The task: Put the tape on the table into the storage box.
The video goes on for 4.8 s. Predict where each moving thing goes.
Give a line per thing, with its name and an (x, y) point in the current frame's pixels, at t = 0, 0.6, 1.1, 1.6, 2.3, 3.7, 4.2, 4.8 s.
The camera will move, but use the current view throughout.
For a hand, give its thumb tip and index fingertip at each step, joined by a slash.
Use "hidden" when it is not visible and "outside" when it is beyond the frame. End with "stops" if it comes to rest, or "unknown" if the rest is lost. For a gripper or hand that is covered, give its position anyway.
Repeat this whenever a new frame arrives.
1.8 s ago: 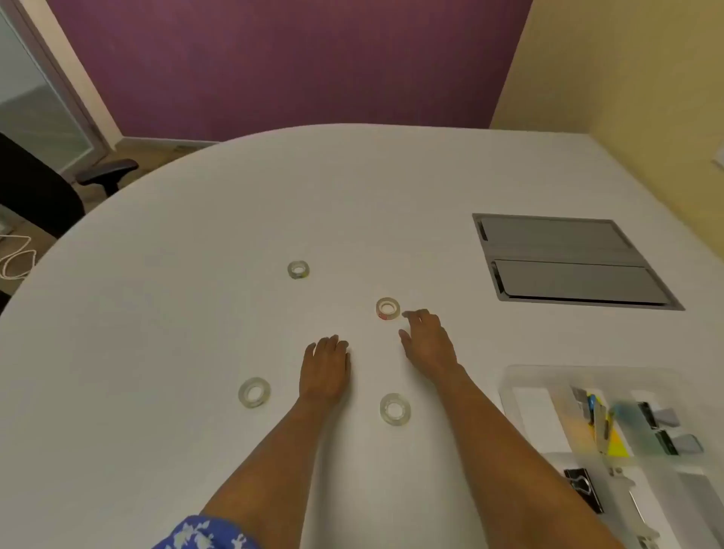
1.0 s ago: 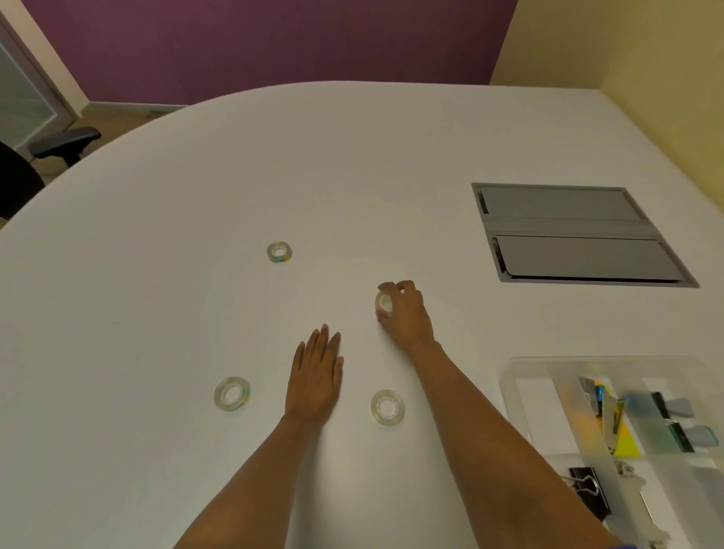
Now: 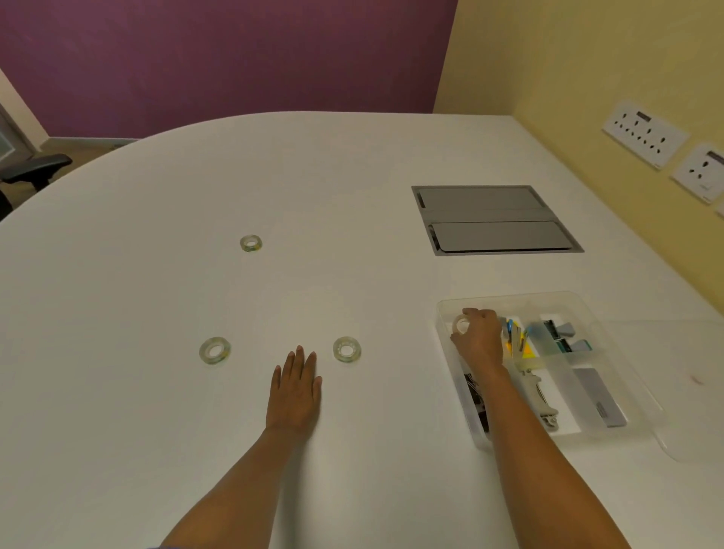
clear tape roll with green print: (347, 350) (347, 350) (347, 350) (345, 349) (450, 304) hidden (461, 325) (461, 325)
left hand: (314, 374)/(309, 347) (313, 370)/(309, 344) (313, 370)/(309, 344) (314, 370)/(308, 344) (313, 371)/(308, 344) (310, 360)/(306, 335) (297, 319)/(291, 299) (279, 280)/(269, 262)
right hand: (458, 334)/(467, 311) (454, 339)/(458, 318) (457, 318)/(462, 302) (332, 357)/(346, 326) (440, 307)/(457, 288) (434, 298)/(441, 282) (344, 271)/(346, 257) (259, 252)/(261, 235)

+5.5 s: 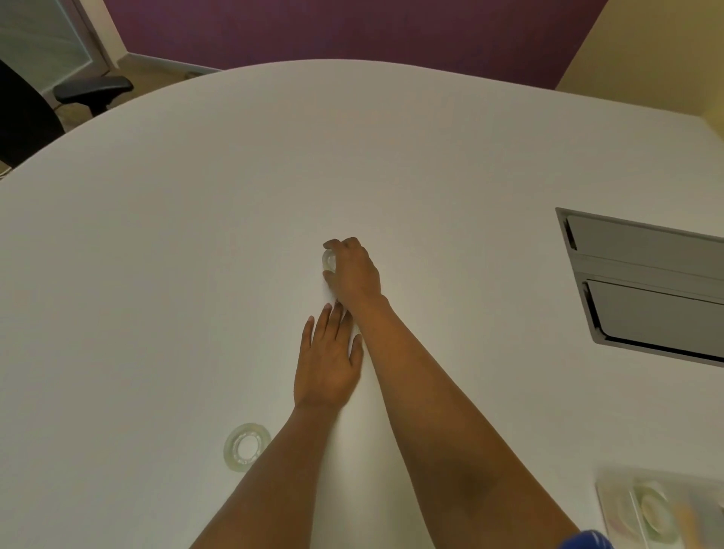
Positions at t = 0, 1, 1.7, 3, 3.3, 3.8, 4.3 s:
clear tape roll with green print: (330, 260) (583, 480) (675, 539) outside stops
clear tape roll with green print: (247, 447) (247, 447) (247, 447) (247, 447) (247, 447) (315, 445) (402, 442)
left hand: (356, 335)/(347, 302) outside/(370, 490) outside/(372, 499) (369, 539)/(359, 475) unknown
right hand: (331, 269)/(330, 242) (583, 504)/(602, 453) outside/(693, 532) (358, 453)/(356, 408) unknown

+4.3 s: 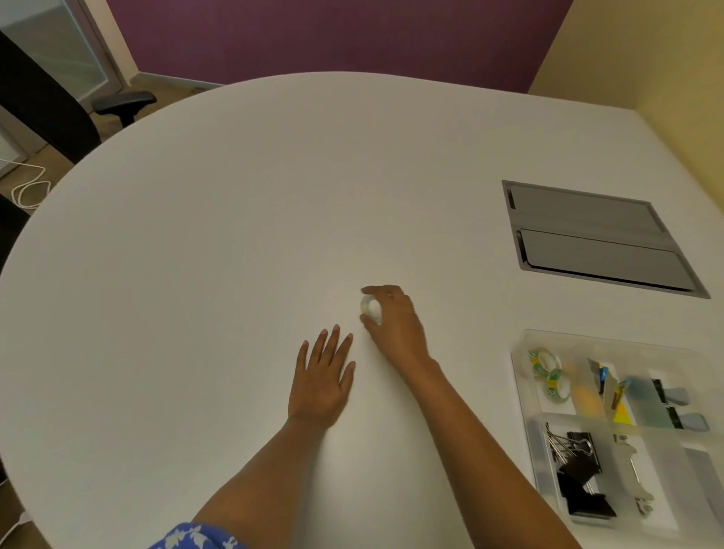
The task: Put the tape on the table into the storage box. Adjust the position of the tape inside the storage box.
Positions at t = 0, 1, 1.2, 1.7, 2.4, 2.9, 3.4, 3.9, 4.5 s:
clear tape roll with green print: (371, 308) (552, 380) (546, 384) (551, 390) (560, 404) hidden hidden hidden hidden
left hand: (349, 360)/(346, 329) (343, 381)/(339, 348) (345, 381)/(340, 349) (359, 385)/(355, 355) (528, 376)/(526, 361) (574, 397)/(553, 368) (564, 398)/(543, 367) (558, 393)/(549, 365) (549, 385)/(542, 370)
right hand: (364, 313)/(364, 288) (540, 389)/(545, 359) (538, 396)/(535, 362) (549, 394)/(549, 364) (590, 382)/(580, 358) (580, 376)/(561, 353) (574, 375)/(554, 352) (574, 374)/(560, 357) (596, 366)/(576, 350)

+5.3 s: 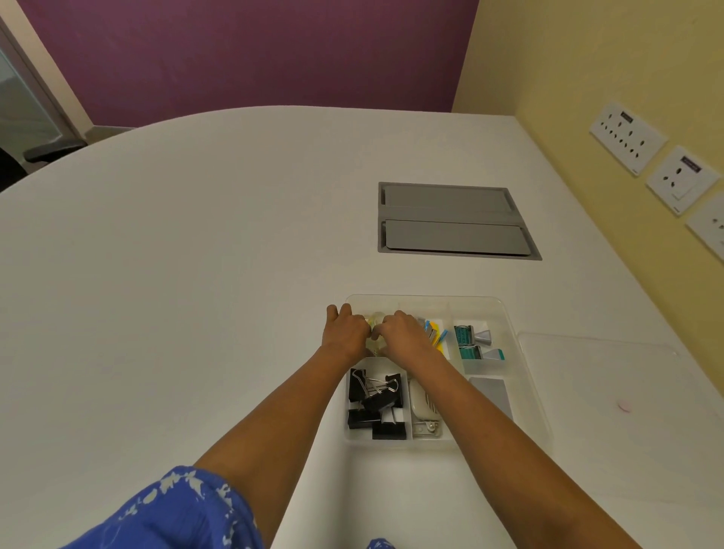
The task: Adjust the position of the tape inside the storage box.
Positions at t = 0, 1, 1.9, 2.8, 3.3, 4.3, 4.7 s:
left hand: (377, 348)/(366, 332) (371, 346)/(364, 333) (370, 329)/(358, 310) (373, 329)/(364, 310) (375, 332)/(364, 309) (369, 329)/(365, 308) (377, 334)/(365, 309)
right hand: (377, 347)/(373, 332) (374, 350)/(376, 333) (385, 327)/(371, 306) (391, 324)/(375, 308) (385, 325)/(376, 300) (388, 327)/(376, 306) (391, 330)/(380, 308)

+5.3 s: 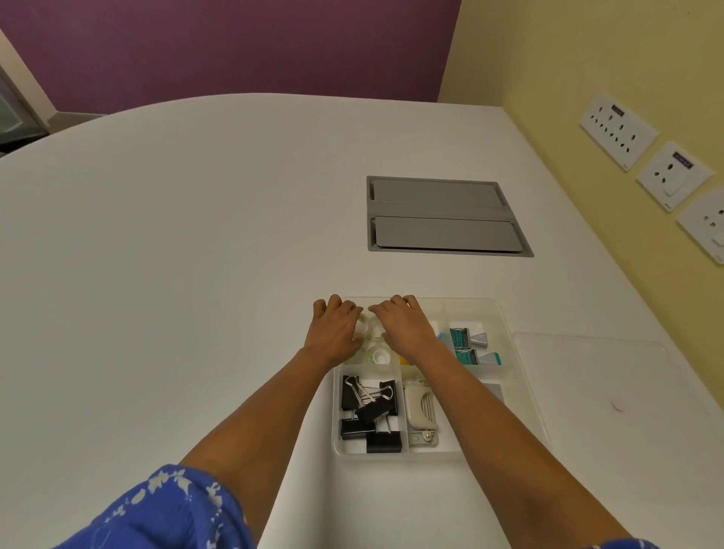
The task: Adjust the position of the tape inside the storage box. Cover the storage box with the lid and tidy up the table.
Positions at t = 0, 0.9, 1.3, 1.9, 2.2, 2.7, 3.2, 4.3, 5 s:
left hand: (362, 333)/(359, 306) (369, 329)/(360, 309) (369, 328)/(362, 310) (362, 345)/(360, 331) (358, 341)/(357, 330) (363, 344)/(357, 330) (367, 338)/(361, 328) (360, 335)/(357, 321) (535, 343)/(525, 327)
right hand: (386, 327)/(370, 304) (377, 330)/(380, 316) (384, 322)/(379, 312) (374, 344)/(368, 338) (376, 342)/(369, 337) (378, 342)/(370, 337) (376, 336)/(369, 324) (402, 337)/(406, 307) (603, 357)/(608, 335)

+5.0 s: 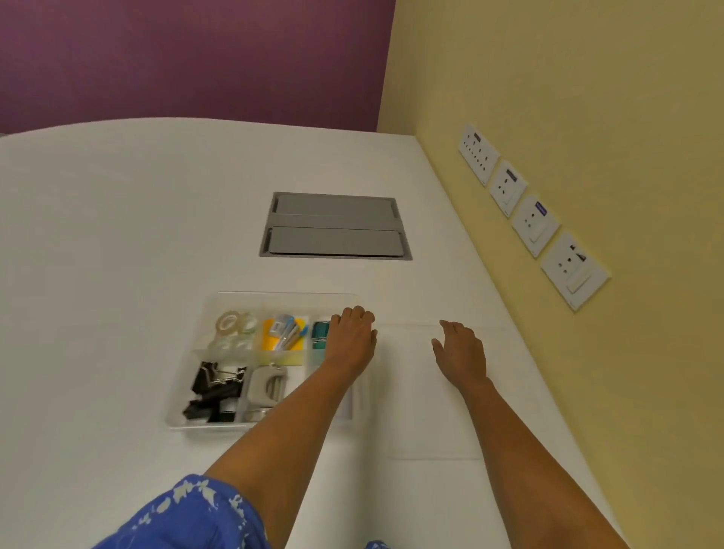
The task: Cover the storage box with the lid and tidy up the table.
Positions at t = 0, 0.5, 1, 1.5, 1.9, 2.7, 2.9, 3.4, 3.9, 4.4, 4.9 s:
clear plastic box lid: (443, 387) (464, 386) (487, 346) (443, 261) (327, 271) (276, 335) (278, 348) (278, 354) stops
left hand: (373, 325)/(371, 313) (407, 356)/(378, 343) (407, 278)/(393, 288) (326, 192)/(355, 194) (234, 257)/(225, 227) (204, 300)/(211, 304) (204, 298)/(202, 298) (203, 306)/(211, 309) (207, 296)/(212, 302) (211, 290)/(220, 302) (213, 292)/(221, 304)
right hand: (437, 337)/(445, 318) (506, 368)/(521, 354) (542, 337)/(554, 331) (534, 293)/(501, 285) (420, 289)/(416, 283) (359, 341)/(375, 316) (358, 337)/(372, 318) (360, 323)/(373, 321) (365, 294)/(367, 311) stops

